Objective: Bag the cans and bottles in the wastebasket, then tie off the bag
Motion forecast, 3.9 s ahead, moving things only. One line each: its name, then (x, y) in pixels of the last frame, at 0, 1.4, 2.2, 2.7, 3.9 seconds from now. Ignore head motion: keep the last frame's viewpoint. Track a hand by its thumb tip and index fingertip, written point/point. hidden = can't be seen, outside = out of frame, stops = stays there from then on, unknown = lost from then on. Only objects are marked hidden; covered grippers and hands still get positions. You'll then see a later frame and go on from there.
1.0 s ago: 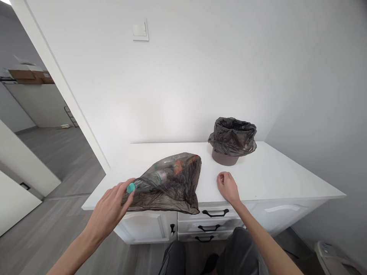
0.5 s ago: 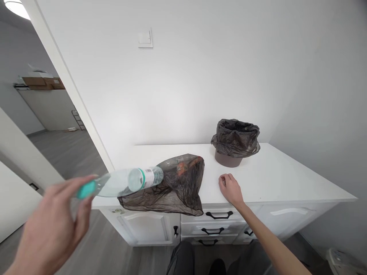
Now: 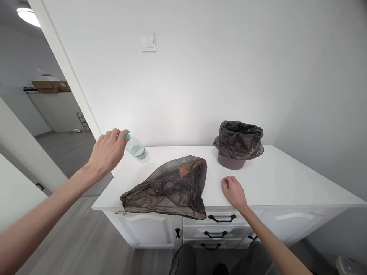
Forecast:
orange soda can: (183, 170) (183, 170) (153, 176) (127, 181) (135, 171)

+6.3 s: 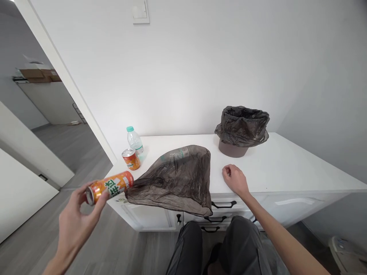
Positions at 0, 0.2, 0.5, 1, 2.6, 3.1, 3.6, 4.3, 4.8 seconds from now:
clear plastic bottle with teal cap: (175, 155) (175, 155) (175, 155) (175, 155) (194, 160) (180, 170) (142, 145) (150, 138) (145, 138)
orange soda can: (110, 188) (112, 181) (116, 171) (120, 169) stops
loose translucent black plastic bag: (177, 181) (177, 181) (177, 181) (177, 181) (180, 178) (184, 186) (181, 186) (182, 188) (182, 190)
right hand: (225, 170)/(225, 172) (225, 170)/(225, 173) (225, 170)/(225, 173) (225, 170)/(225, 172) (223, 167)/(222, 156) (221, 171)/(215, 164) (226, 170)/(224, 163) stops

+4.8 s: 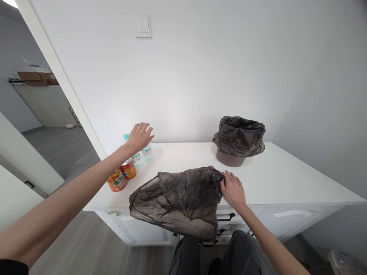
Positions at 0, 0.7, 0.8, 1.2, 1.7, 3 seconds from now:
loose translucent black plastic bag: (180, 201) (174, 203) (175, 199) (163, 196) (178, 227) (188, 172)
left hand: (155, 135)/(153, 132) (163, 191)/(169, 187) (163, 182)/(171, 178) (139, 176)/(147, 166) (135, 231)/(150, 232) unknown
right hand: (224, 180)/(222, 173) (196, 221)/(190, 191) (203, 219)/(191, 191) (252, 214)/(229, 181) unknown

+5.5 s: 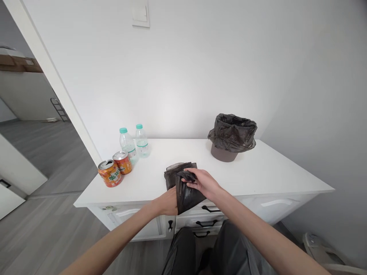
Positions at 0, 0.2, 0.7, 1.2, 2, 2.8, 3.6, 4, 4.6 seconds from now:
loose translucent black plastic bag: (185, 187) (179, 182) (178, 180) (186, 180) (184, 175) (181, 176) (240, 171) stops
left hand: (189, 201)/(194, 200) (174, 198)/(181, 193) (176, 194)/(179, 191) (180, 177)/(182, 166) (178, 184)/(181, 172) (169, 177)/(168, 168) (173, 181)/(170, 170) stops
right hand: (187, 171)/(185, 171) (183, 167)/(183, 168) (183, 191)/(185, 171) (188, 172)/(186, 177) (178, 181)/(179, 170) (174, 180)/(178, 170) (237, 174)/(235, 165) (209, 182)/(210, 169) (197, 182)/(200, 171)

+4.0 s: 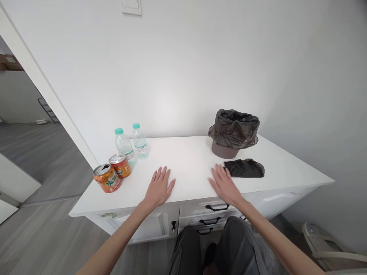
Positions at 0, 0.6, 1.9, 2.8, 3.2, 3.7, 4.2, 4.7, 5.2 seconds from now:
brown wastebasket with black liner: (232, 134) (232, 134) (232, 134) (232, 134) (232, 134) (229, 133) (210, 138) (186, 150) (189, 149)
right hand: (212, 181)/(212, 168) (200, 182)/(202, 170) (200, 181)/(202, 169) (200, 180)/(201, 169) (206, 171)/(206, 159) (225, 120)/(227, 118) (214, 133)/(211, 132) (189, 146)/(188, 147) (207, 153)/(215, 132)

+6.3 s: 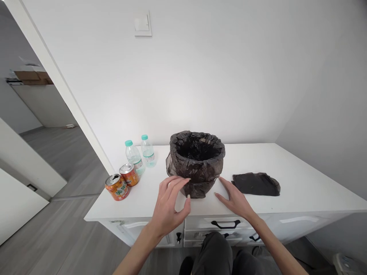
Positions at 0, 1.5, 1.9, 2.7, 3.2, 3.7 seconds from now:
clear plastic bottle with teal cap: (148, 151) (156, 123) (192, 137) hidden hidden hidden
left hand: (186, 196)/(190, 181) (156, 124)/(154, 113) (200, 125)/(197, 116) (203, 152)/(200, 151) (178, 128)/(185, 146) (136, 143)/(132, 139)

